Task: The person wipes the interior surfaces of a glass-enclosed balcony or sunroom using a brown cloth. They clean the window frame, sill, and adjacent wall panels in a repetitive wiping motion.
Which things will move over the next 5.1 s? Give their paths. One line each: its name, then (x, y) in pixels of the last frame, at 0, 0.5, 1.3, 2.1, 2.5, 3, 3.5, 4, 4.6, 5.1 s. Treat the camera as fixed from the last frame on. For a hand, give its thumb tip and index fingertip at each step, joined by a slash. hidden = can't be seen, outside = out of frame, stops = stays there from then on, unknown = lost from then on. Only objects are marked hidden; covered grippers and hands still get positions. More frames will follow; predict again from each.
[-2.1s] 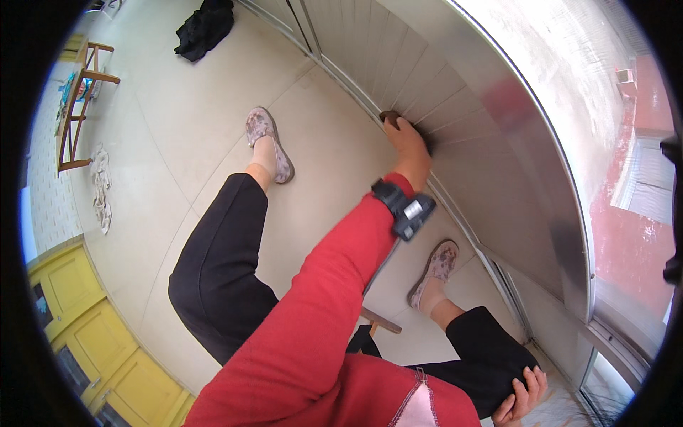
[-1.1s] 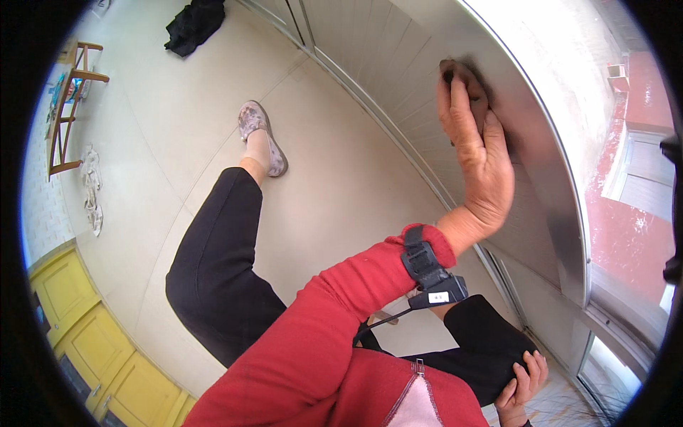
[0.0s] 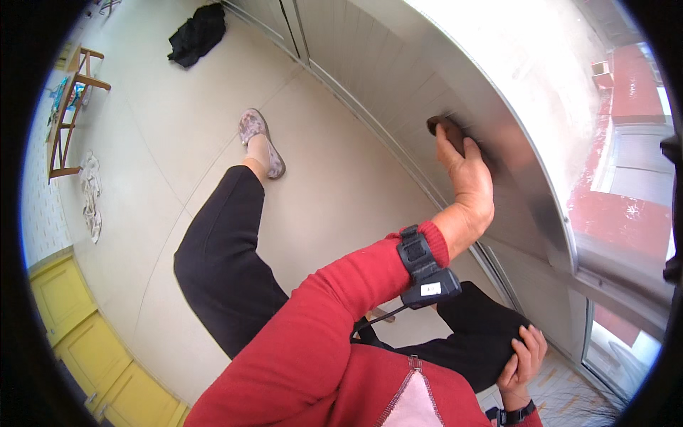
brown cloth: (450, 133) (496, 226) (491, 200) (416, 123) (423, 158) (443, 124) (471, 119) (506, 131) (568, 266) (608, 279)
left hand: (465, 137)/(442, 123) (480, 245)/(491, 184) (195, 109)/(211, 78) (141, 140)/(165, 94) (155, 138)/(181, 93) (205, 117)/(225, 87) (250, 91)/(266, 72) (247, 80)/(256, 60) (271, 78)/(279, 66) (272, 56)/(284, 40)
right hand: (515, 354)/(515, 342) (469, 247)/(494, 188) (477, 214)/(468, 195) (409, 139)/(403, 123) (417, 174)/(412, 166) (437, 153)/(433, 145) (473, 146)/(472, 145) (497, 165)/(495, 160) (560, 285)/(557, 275) (600, 293)/(603, 272)

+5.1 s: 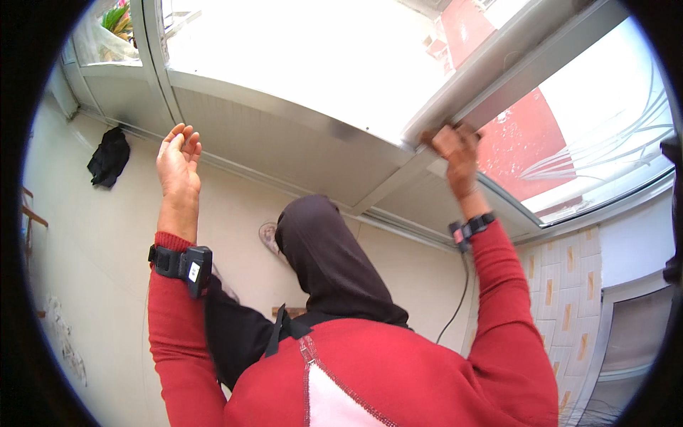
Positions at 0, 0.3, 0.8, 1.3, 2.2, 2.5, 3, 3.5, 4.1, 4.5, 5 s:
brown cloth: (446, 137) (534, 63) (454, 121) (278, 113) (234, 100) (304, 158) (295, 127) (212, 126) (169, 148) (160, 140) (193, 135)
left hand: (177, 135)/(181, 126) (177, 151)/(179, 144) (167, 156)/(169, 147) (162, 146)/(165, 137) (139, 158)/(143, 148) (147, 152)/(150, 142) (184, 140)/(189, 135) (203, 136)/(199, 121) (135, 143)/(148, 139) (136, 136)/(140, 122) (189, 141)/(184, 108)
right hand: (449, 149)/(438, 137) (539, 80)/(536, 65) (461, 134)/(450, 121) (284, 130)/(279, 127) (241, 108)/(231, 106) (303, 171)/(296, 165) (308, 135)/(294, 116) (211, 140)/(207, 109) (109, 282)/(51, 294) (161, 317)/(158, 343) (197, 114)/(192, 99)

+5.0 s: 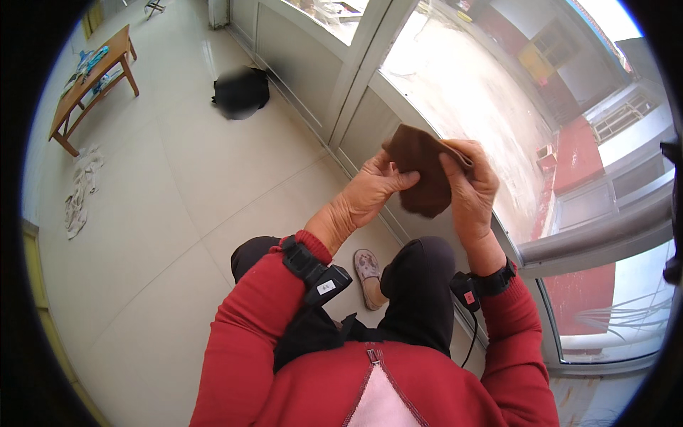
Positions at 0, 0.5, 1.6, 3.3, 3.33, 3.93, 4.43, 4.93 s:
brown cloth: (423, 171) (436, 258) (425, 287) (435, 265) (439, 262) (436, 301) (439, 282) (434, 281)
left hand: (417, 173)/(416, 137) (440, 219)/(443, 214) (384, 323)/(416, 307) (418, 277)/(423, 254) (423, 277)/(431, 257) (408, 322)/(435, 307) (429, 289)/(427, 282) (425, 288)/(410, 262)
right hand: (442, 162)/(445, 146) (442, 294)/(436, 288) (448, 302)/(440, 296) (487, 266)/(515, 230) (486, 270)/(520, 231) (434, 310)/(435, 297) (443, 291)/(439, 283) (441, 287)/(443, 274)

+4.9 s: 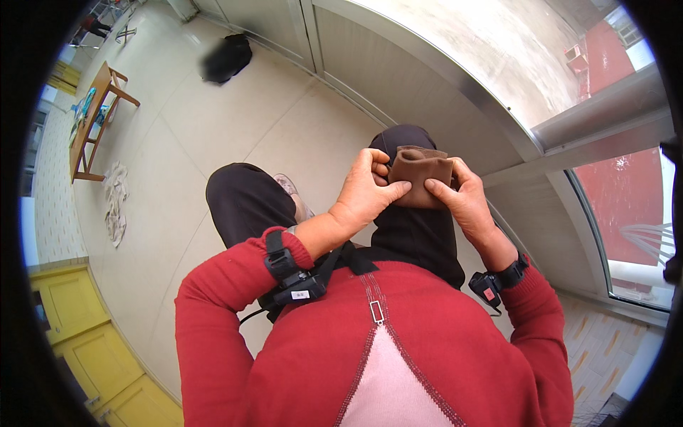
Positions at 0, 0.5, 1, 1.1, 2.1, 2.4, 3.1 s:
brown cloth: (419, 176) (397, 167) (440, 139) (458, 123) (428, 91) (459, 120) (247, 76)
left hand: (407, 185)/(388, 158) (394, 163)/(391, 149) (416, 142)/(427, 134) (402, 122)/(410, 115) (294, 55)/(303, 51) (304, 62)/(312, 60) (233, 89)/(243, 88)
right hand: (428, 182)/(432, 167) (419, 181)/(430, 151) (440, 156)/(434, 133) (460, 145)/(449, 127) (421, 109)/(412, 101) (447, 138)/(438, 135) (338, 181)/(333, 163)

